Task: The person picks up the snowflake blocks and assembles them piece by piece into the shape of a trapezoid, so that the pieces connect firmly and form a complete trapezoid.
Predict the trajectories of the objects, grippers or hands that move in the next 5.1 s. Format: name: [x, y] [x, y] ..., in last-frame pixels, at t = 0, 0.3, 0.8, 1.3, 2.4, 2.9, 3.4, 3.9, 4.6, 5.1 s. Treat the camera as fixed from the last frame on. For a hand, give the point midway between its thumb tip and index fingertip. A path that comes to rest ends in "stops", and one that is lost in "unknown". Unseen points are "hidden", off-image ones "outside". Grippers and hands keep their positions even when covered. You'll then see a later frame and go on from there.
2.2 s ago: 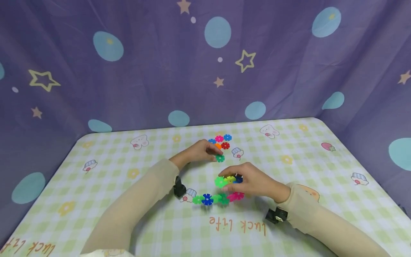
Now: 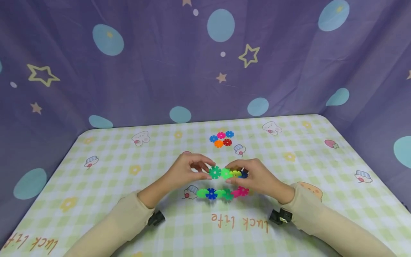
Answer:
multicolored snowflake block chain: [240, 191] [240, 192] [240, 192] [240, 192] [242, 189] [244, 190] [247, 196] stops
dark green snowflake block: [215, 172] [215, 170] [213, 171] [216, 171] [221, 171] [223, 169] [225, 177] [226, 172] [226, 167] [226, 164]
blue snowflake block: [214, 138] [214, 138] [214, 138] [214, 138] [214, 138] [214, 138] [214, 138] [214, 138] [212, 138] [211, 147]
left hand: [209, 172] [208, 168] [208, 169] [209, 170] [216, 170] [206, 155] [204, 140] [210, 139] [209, 138] [207, 146]
right hand: [220, 177] [220, 177] [219, 176] [219, 176] [221, 175] [225, 172] [224, 177] [223, 173] [222, 166] [223, 163]

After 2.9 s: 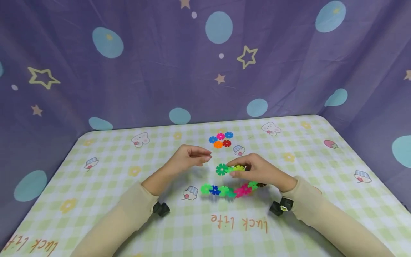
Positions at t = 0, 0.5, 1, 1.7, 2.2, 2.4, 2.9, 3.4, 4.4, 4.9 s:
dark green snowflake block: [222, 169] [224, 177] [225, 173] [225, 168] [225, 165] [224, 165] [223, 164] [223, 164] [223, 165] [225, 167]
blue snowflake block: [213, 139] [213, 139] [213, 139] [211, 139] [210, 148] [209, 159] [211, 163] [214, 161] [215, 163] [216, 165]
left hand: [205, 156] [203, 141] [210, 140] [208, 139] [206, 147] [205, 158] [207, 161] [210, 161] [212, 165] [214, 168]
right hand: [224, 172] [223, 178] [222, 173] [222, 166] [222, 163] [220, 164] [219, 164] [221, 165] stops

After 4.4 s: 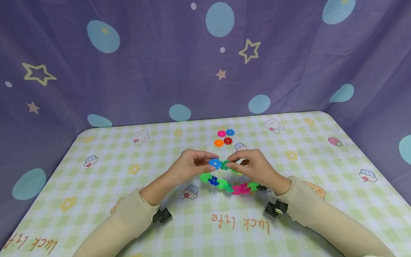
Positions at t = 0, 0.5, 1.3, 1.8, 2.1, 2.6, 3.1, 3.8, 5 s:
dark green snowflake block: [224, 165] [225, 167] [225, 169] [225, 171] [225, 170] [228, 167] [230, 167] [233, 158] [234, 156]
blue snowflake block: [215, 163] [216, 166] [216, 169] [217, 171] [217, 171] [220, 166] [222, 165] [223, 156] [225, 156]
orange snowflake block: [218, 143] [218, 143] [218, 143] [218, 143] [218, 143] [218, 143] [218, 143] [219, 143] [209, 150]
left hand: [213, 164] [214, 167] [214, 169] [215, 172] [215, 171] [210, 153] [213, 141] [215, 143] [203, 147]

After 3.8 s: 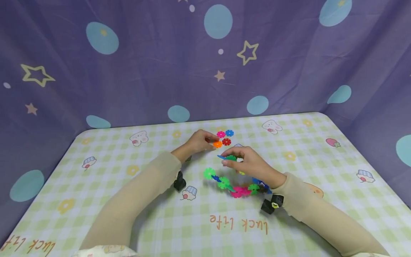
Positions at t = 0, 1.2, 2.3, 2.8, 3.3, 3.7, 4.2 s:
multicolored snowflake block chain: [241, 191] [243, 191] [243, 189] [243, 188] [244, 188] [240, 189] [234, 197]
orange snowflake block: [218, 144] [207, 151] [213, 154] [215, 153] stops
left hand: [213, 144] [202, 148] [208, 153] [211, 153] [213, 153] [213, 149] [205, 139]

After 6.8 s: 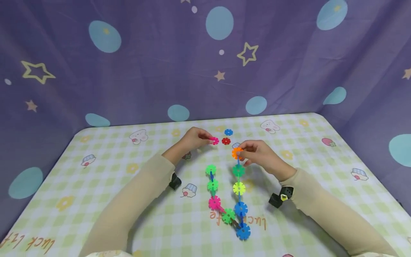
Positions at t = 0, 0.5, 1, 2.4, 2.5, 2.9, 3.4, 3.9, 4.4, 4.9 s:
multicolored snowflake block chain: [227, 205] [222, 202] [209, 197] stops
dark green snowflake block: [238, 171] [235, 168] [227, 170] [231, 174] stops
orange snowflake block: [238, 153] [237, 151] [236, 156] [240, 160] stops
pink snowflake block: [214, 141] [219, 152] [226, 157] [232, 161] stops
left hand: [208, 140] [212, 153] [218, 160] [225, 164] [225, 164] [225, 163] [221, 155] [219, 141] stops
right hand: [232, 153] [233, 151] [233, 157] [237, 160] [236, 160] [236, 159] [237, 160] [235, 160] stops

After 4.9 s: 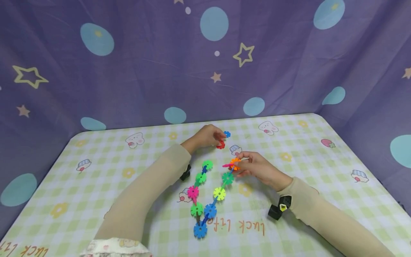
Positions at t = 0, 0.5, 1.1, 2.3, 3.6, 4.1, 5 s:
red snowflake block: [221, 145] [219, 145] [218, 144] [214, 164] [217, 165] stops
left hand: [219, 143] [216, 145] [215, 145] [211, 164] [212, 166] [212, 165] [215, 164]
right hand: [231, 164] [231, 165] [231, 165] [231, 165] [230, 165] [231, 166] [221, 162]

